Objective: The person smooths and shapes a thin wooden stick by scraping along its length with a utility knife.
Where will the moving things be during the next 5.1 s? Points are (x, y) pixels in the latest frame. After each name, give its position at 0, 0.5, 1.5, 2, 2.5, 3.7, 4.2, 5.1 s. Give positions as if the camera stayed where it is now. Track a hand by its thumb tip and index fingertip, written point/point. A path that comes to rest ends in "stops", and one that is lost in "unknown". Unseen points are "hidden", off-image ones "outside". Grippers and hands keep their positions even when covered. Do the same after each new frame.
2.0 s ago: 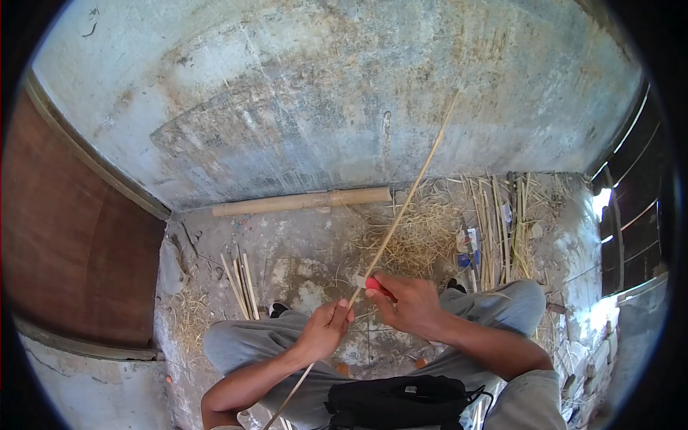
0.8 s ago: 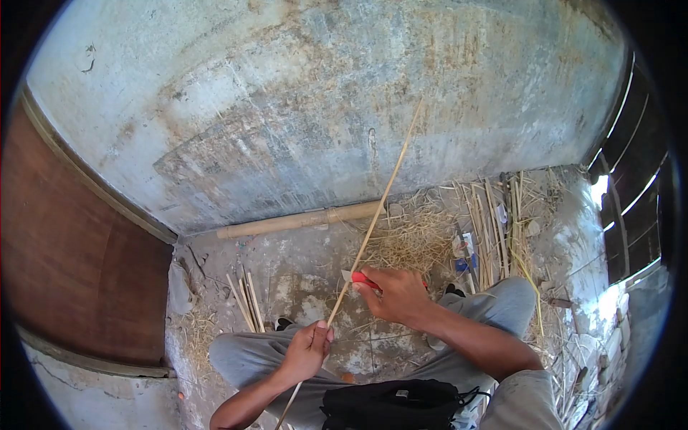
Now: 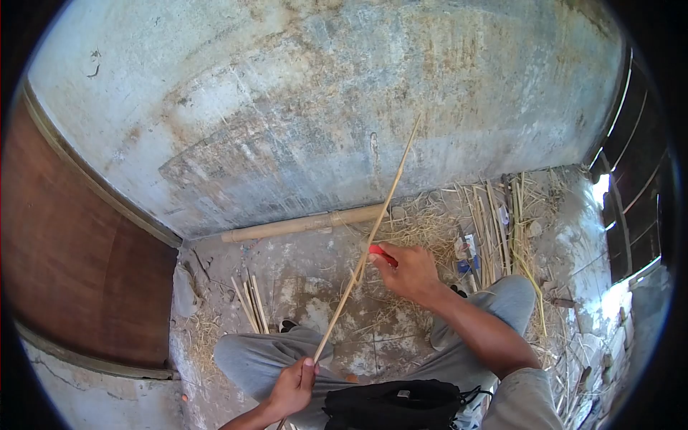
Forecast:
long thin bamboo strip: (348, 289) (345, 299) (345, 305) (342, 311) (341, 304) (306, 290) (320, 265) (332, 236)
red utility knife: (381, 254) (385, 240) (393, 227) (396, 223) (395, 246) (476, 192) (412, 243) (450, 214)
left hand: (312, 361)/(315, 374) (294, 391)/(299, 402) (287, 416)/(290, 425) (278, 426)/(282, 429) (281, 420)/(279, 418) (263, 404)/(260, 406) (280, 370)/(274, 366) (295, 259)/(282, 249)
right hand: (375, 260)/(379, 250) (382, 245)/(387, 240) (390, 232)/(393, 227) (393, 220)/(395, 216) (378, 238)/(381, 248) (461, 180)/(460, 178) (388, 253)/(393, 245) (444, 186)/(442, 197)

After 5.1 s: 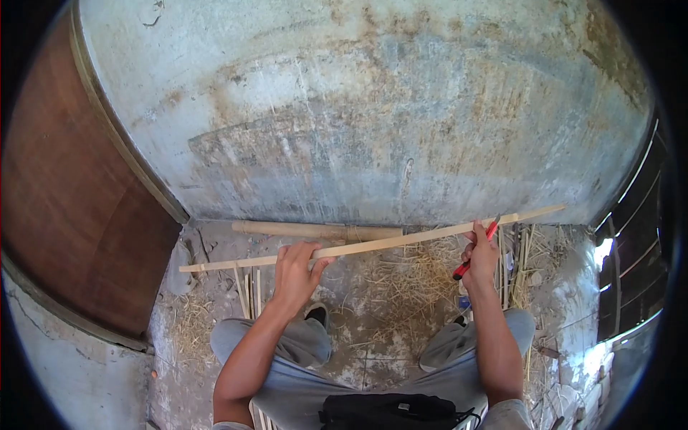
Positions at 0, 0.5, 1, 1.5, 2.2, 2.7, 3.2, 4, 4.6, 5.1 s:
long thin bamboo strip: (371, 246) (369, 249) (378, 253) (377, 255) (371, 258) (373, 262) (376, 261) (378, 264) stops
left hand: (330, 261)/(319, 248) (333, 261)/(325, 254) (341, 262)/(331, 256) (346, 266)/(340, 256) (349, 266)/(334, 267) (357, 274)/(340, 265) (350, 272)/(346, 267) (347, 269)/(350, 266) (352, 271)/(351, 267) (339, 261)/(335, 263)
right hand: (478, 221)/(474, 230) (476, 227)/(471, 236) (481, 226)/(478, 241) (487, 227)/(482, 240) (484, 232)/(478, 241) (482, 230)/(476, 241) (479, 231)/(472, 241) (482, 231)/(475, 244) stops

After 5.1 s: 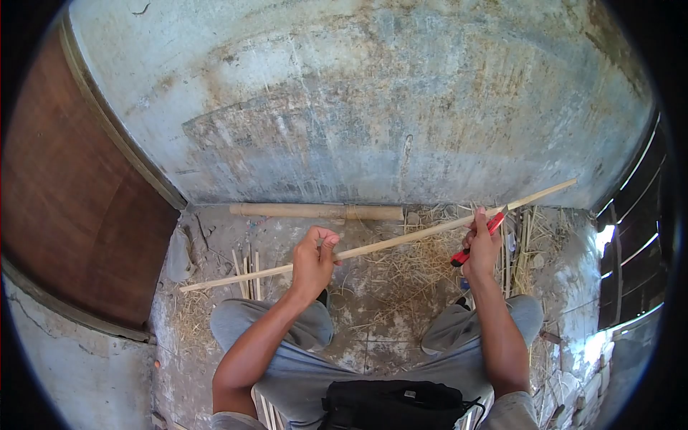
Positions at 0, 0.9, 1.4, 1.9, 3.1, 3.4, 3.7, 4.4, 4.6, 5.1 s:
long thin bamboo strip: (376, 246) (408, 219) (365, 210) (307, 164) (383, 277) (386, 278) (387, 267) (376, 277) stops
red utility knife: (480, 235) (495, 234) (468, 239) (429, 242) (426, 259) (426, 259) (418, 244) (398, 271) stops
left hand: (336, 238)/(332, 241) (261, 214)/(259, 218) (352, 247)/(342, 225) (313, 160)/(323, 160) (351, 311)/(354, 321) (369, 285)/(374, 306) (376, 277)/(378, 299) (368, 284)/(376, 299) (366, 284)/(373, 292) (364, 283)/(373, 287)
right hand: (480, 209)/(475, 224) (511, 213)/(502, 216) (482, 222)/(474, 221) (427, 212)/(415, 225) (413, 237)/(407, 240) (410, 239)/(407, 243) (412, 241)/(411, 238) (394, 274)/(402, 268) (396, 275)/(405, 274) (393, 275)/(403, 276)

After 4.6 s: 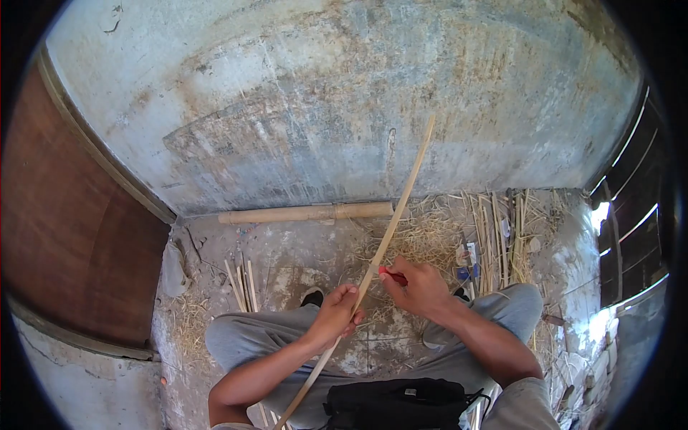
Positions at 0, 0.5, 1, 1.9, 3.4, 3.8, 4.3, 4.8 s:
long thin bamboo strip: (367, 279) (365, 279) (367, 277) (381, 271) (375, 312) (346, 297) (356, 257) (361, 271)
red utility knife: (391, 274) (389, 275) (388, 276) (419, 237) (454, 206) (440, 222) (438, 215) (429, 235)
left hand: (357, 288)/(366, 296) (355, 287)/(365, 291) (356, 293)/(369, 299) (355, 307)/(368, 316) (308, 400)/(313, 392) (301, 384)/(310, 384) (339, 277)/(355, 282) (349, 284)/(361, 291)
right hand: (387, 277)/(397, 275) (384, 278)/(394, 278) (385, 279)/(392, 277) (414, 237)/(421, 238) (447, 210)/(454, 212) (419, 230)/(438, 221) (416, 226)/(427, 205) (415, 249)/(418, 243)

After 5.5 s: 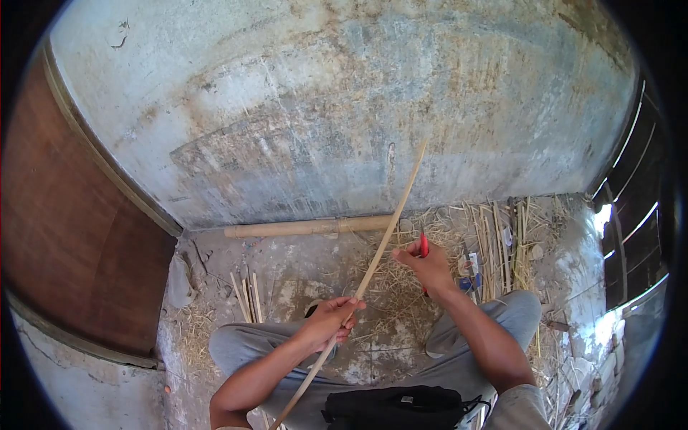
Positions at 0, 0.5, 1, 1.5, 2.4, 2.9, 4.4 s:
long thin bamboo strip: (362, 288) (366, 281) (373, 290) (365, 289) (368, 291) (371, 292) (361, 314)
red utility knife: (425, 252) (401, 270) (392, 282) (387, 292) (398, 290) (405, 278) (429, 252)
left hand: (353, 300)/(364, 308) (367, 313)/(365, 306) (373, 318)/(370, 314) (372, 309)/(361, 321) (364, 321)/(360, 319) (363, 328)/(360, 326) (302, 406)/(304, 402)
right hand: (398, 254)/(409, 260) (394, 270)/(405, 274) (391, 286)/(399, 283) (384, 297)/(396, 296) (393, 292)/(396, 292) (401, 277)/(403, 281) (426, 250)/(427, 251)

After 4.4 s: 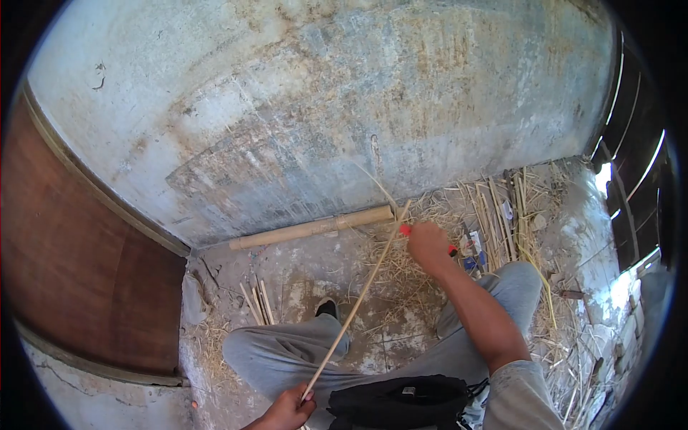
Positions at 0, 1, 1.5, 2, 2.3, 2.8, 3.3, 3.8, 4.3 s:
long thin bamboo strip: (357, 305) (364, 264) (369, 278) (356, 277) (357, 281) (368, 273) (365, 280) (369, 272) (364, 271)
red utility knife: (419, 236) (416, 230) (410, 244) (395, 259) (390, 263) (406, 247) (400, 255) (400, 248) (401, 243)
left hand: (309, 400)/(311, 396) (364, 301)/(351, 299) (368, 316)/(355, 315) (365, 309)/(350, 310) (363, 312)/(354, 311) (343, 341)/(354, 331) (354, 319)/(366, 311) (359, 301)/(366, 297) (351, 291)/(364, 294)
right hand: (416, 236)/(417, 236) (388, 218)/(391, 231) (384, 231)/(384, 240) (366, 255)/(370, 257) (362, 262)/(365, 263) (379, 241)/(381, 245) (374, 246)/(376, 249) (371, 249)/(377, 249) (379, 243)/(378, 244)

